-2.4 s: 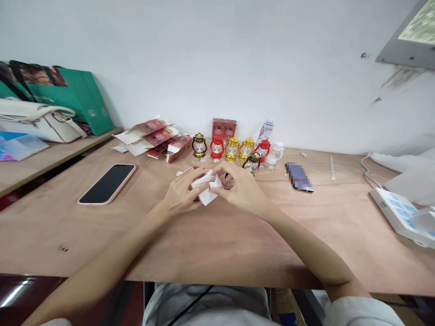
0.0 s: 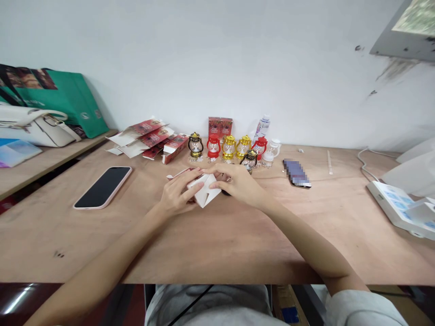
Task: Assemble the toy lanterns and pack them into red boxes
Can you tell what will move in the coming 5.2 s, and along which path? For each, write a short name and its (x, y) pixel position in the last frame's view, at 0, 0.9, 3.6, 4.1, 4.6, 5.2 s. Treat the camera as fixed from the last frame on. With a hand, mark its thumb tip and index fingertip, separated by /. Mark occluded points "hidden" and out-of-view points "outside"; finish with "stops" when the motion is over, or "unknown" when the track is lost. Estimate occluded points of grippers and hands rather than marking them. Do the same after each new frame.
red cardboard lantern box: (205, 189) (206, 188) (193, 182) (205, 195) (198, 181) (210, 171)
left hand: (204, 197)/(206, 186) (207, 200)/(203, 178) (168, 174)/(172, 161) (187, 195)/(185, 171) (188, 168)/(197, 171) (196, 188)/(188, 160)
right hand: (210, 185)/(201, 177) (211, 185)/(205, 173) (202, 203)/(194, 190) unknown

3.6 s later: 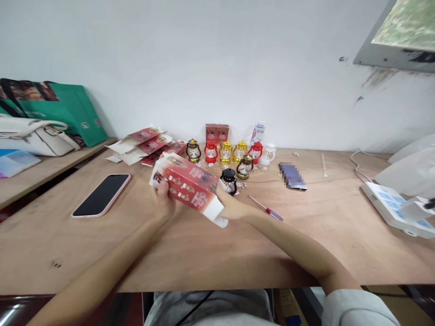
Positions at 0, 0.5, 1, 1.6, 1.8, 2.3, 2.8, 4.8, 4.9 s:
red cardboard lantern box: (190, 187) (202, 199) (196, 186) (207, 176) (199, 181) (199, 179) (196, 196) (213, 189) (213, 189)
black toy lantern: (229, 182) (229, 182) (229, 182) (229, 182) (229, 182) (225, 184) (218, 176) (212, 180) (212, 180)
left hand: (166, 180)/(170, 167) (185, 200)/(183, 176) (186, 174)/(195, 177) (194, 193)/(186, 166) (208, 196)/(188, 168) (201, 194)/(191, 166) (207, 203)/(195, 179) unknown

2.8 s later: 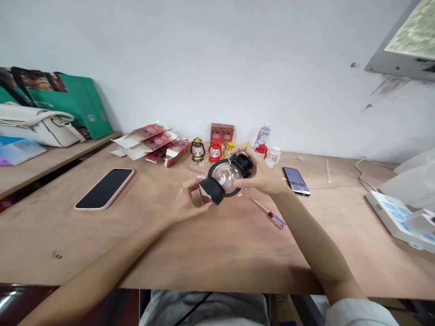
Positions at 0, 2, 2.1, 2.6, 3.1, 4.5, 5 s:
red cardboard lantern box: (200, 195) (218, 189) (218, 189) (218, 189) (218, 189) (216, 191) (224, 168)
black toy lantern: (226, 177) (217, 180) (217, 180) (217, 180) (217, 180) hidden hidden
right hand: (235, 186)/(235, 156) (231, 170)/(231, 162) (235, 168)/(237, 161) (230, 166)/(234, 160) (227, 166)/(227, 154) (221, 186)/(207, 180) (228, 172)/(225, 147)

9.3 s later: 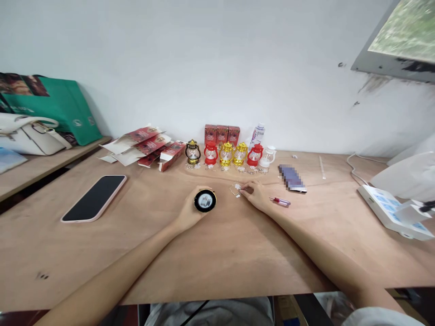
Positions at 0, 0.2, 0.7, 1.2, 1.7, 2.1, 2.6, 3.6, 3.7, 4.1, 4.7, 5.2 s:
bronze toy lantern: (205, 200) (205, 200) (212, 193) (213, 200) (210, 200) stops
left hand: (213, 206)/(211, 193) (213, 207)/(208, 192) (214, 207)/(209, 185) (207, 189)/(207, 194) (204, 189)/(208, 191) (202, 190)/(209, 191) stops
right hand: (241, 190)/(241, 191) (241, 190)/(240, 191) (243, 184)/(244, 187) (229, 202)/(231, 204) (225, 200)/(224, 201) (228, 199)/(222, 201) (245, 186)/(244, 183) (248, 188)/(244, 188) (248, 188)/(245, 188) (248, 187)/(250, 188) (245, 187)/(245, 188) (245, 189)/(243, 188)

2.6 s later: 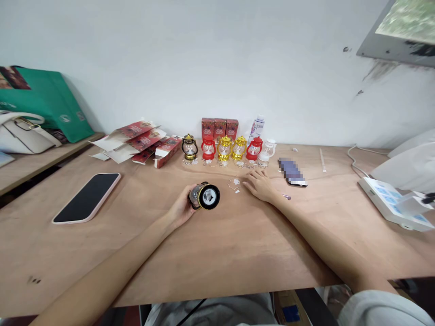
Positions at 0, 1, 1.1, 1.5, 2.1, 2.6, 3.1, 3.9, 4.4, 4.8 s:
right hand: (244, 182)/(243, 179) (247, 183)/(243, 183) (247, 183)/(244, 183) (247, 182)/(249, 183) (244, 183)/(244, 183) (244, 185)/(243, 184) (245, 181)/(247, 183) (220, 199)/(218, 198) (220, 194)/(215, 197) (219, 194)/(217, 197)

